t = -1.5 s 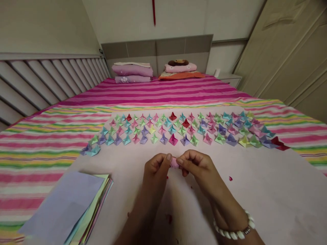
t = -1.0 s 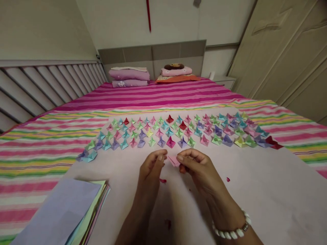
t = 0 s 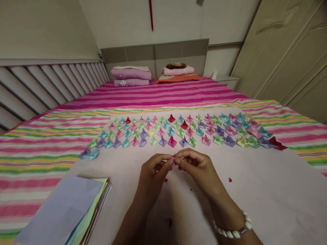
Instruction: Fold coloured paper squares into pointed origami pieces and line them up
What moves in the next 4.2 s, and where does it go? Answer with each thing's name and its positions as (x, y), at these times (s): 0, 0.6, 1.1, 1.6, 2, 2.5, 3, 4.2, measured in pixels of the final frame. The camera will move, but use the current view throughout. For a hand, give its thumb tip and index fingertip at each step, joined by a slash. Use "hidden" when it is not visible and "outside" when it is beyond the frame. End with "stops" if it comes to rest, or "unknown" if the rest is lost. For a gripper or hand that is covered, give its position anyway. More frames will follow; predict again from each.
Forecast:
left hand: (173, 159)/(175, 158) (171, 159)/(172, 161) (168, 155)/(167, 158) (164, 153)/(164, 157) (164, 152)/(164, 157) (167, 154)/(167, 158) (167, 155)/(167, 158) (172, 159)/(173, 157)

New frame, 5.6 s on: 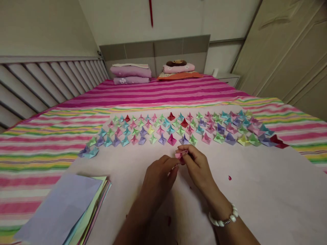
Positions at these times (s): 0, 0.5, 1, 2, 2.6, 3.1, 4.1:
pink origami piece: (180, 156) (180, 158) (143, 145) (101, 154) stops
lavender paper square: (61, 208) (61, 208) (61, 208) (61, 208) (63, 213) (45, 203) (182, 155)
left hand: (175, 167)/(181, 164) (175, 166)/(176, 170) (139, 152)/(141, 153) (98, 157)/(97, 152) (76, 233)/(75, 203) (38, 212)/(50, 198) (177, 162)/(179, 159)
right hand: (182, 152)/(178, 149) (182, 151)/(177, 149) (185, 145)/(181, 142) (181, 149)/(178, 147) (177, 154)/(174, 149) (176, 155)/(172, 151) (185, 148)/(184, 150)

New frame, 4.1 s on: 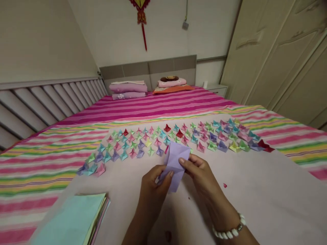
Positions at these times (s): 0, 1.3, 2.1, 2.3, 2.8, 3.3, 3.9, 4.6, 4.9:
lavender paper square: (175, 165) (149, 162) (157, 158) (155, 163) (161, 165) (168, 168) (171, 173) (171, 183) (166, 177)
left hand: (173, 173)/(175, 170) (153, 161)/(153, 165) (165, 167)/(167, 159) (162, 166)/(165, 160) (167, 168)/(154, 169) (171, 172)/(166, 159) (169, 171)/(168, 168) (170, 170)/(166, 170) (165, 166)/(160, 166)
right hand: (179, 158)/(178, 160) (168, 185)/(167, 153) (172, 166)/(175, 172) (171, 169)/(174, 159) (170, 171)/(171, 166) (170, 168)/(170, 160) (173, 166)/(175, 155) (175, 165)/(178, 154) (170, 173)/(170, 161)

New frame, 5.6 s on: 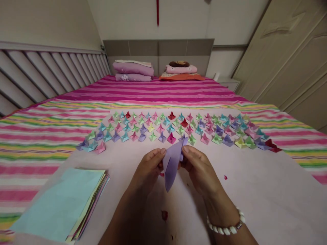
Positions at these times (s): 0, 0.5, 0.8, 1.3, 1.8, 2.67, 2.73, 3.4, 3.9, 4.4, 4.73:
lavender paper square: (173, 163) (175, 162) (175, 160) (175, 160) (174, 158) (174, 164) (175, 164) (171, 155) (175, 151) (173, 150) (171, 151)
left hand: (168, 148)/(165, 162) (168, 149)/(166, 160) (168, 149)/(167, 156) (179, 160)/(179, 154) (172, 160)/(172, 148) (172, 166)/(175, 149) (175, 168)/(176, 149) (169, 153)/(159, 137) (176, 158)/(174, 156) (166, 147)/(172, 153) (170, 151)/(171, 159)
right hand: (181, 146)/(178, 158) (179, 152)/(176, 149) (173, 159)/(173, 155) (181, 160)/(175, 155) (179, 156)/(171, 154) (183, 159)/(175, 153) (184, 159)/(176, 153) (173, 157)/(175, 155) (177, 153)/(178, 154) (177, 152)/(177, 155) (179, 148)/(179, 154)

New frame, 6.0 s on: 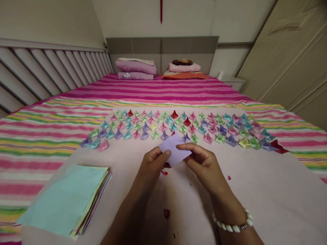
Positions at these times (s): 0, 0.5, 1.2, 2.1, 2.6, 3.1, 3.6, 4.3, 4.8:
left hand: (172, 149)/(175, 150) (168, 144)/(172, 151) (171, 148)/(175, 148) (176, 154)/(175, 151) (177, 154)/(163, 131) (172, 148)/(167, 136) (172, 149)/(167, 141) (173, 151)/(175, 148) (179, 157)/(175, 150)
right hand: (183, 159)/(178, 147) (183, 155)/(180, 149) (183, 156)/(181, 153) (183, 153)/(187, 134) (182, 153)/(183, 149) (180, 154)/(181, 149) (189, 150)/(182, 147) (178, 157)/(179, 143) (176, 160)/(183, 158)

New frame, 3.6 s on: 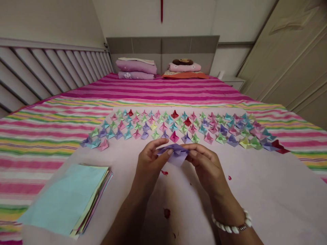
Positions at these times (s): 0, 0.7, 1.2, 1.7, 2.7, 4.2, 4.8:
lavender paper square: (175, 153) (177, 154) (178, 150) (174, 150) (185, 159) (181, 155) (178, 153)
left hand: (173, 149)/(168, 141) (173, 150)/(175, 148) (179, 157)/(175, 149) (167, 145)/(168, 152) (179, 162)/(173, 172) (175, 161)/(176, 145) (176, 163)/(177, 151)
right hand: (189, 150)/(182, 147) (179, 157)/(179, 143) (177, 160)/(183, 157) (177, 155)/(184, 161) (189, 166)/(184, 137) (187, 159)/(187, 159) (185, 160)/(183, 160)

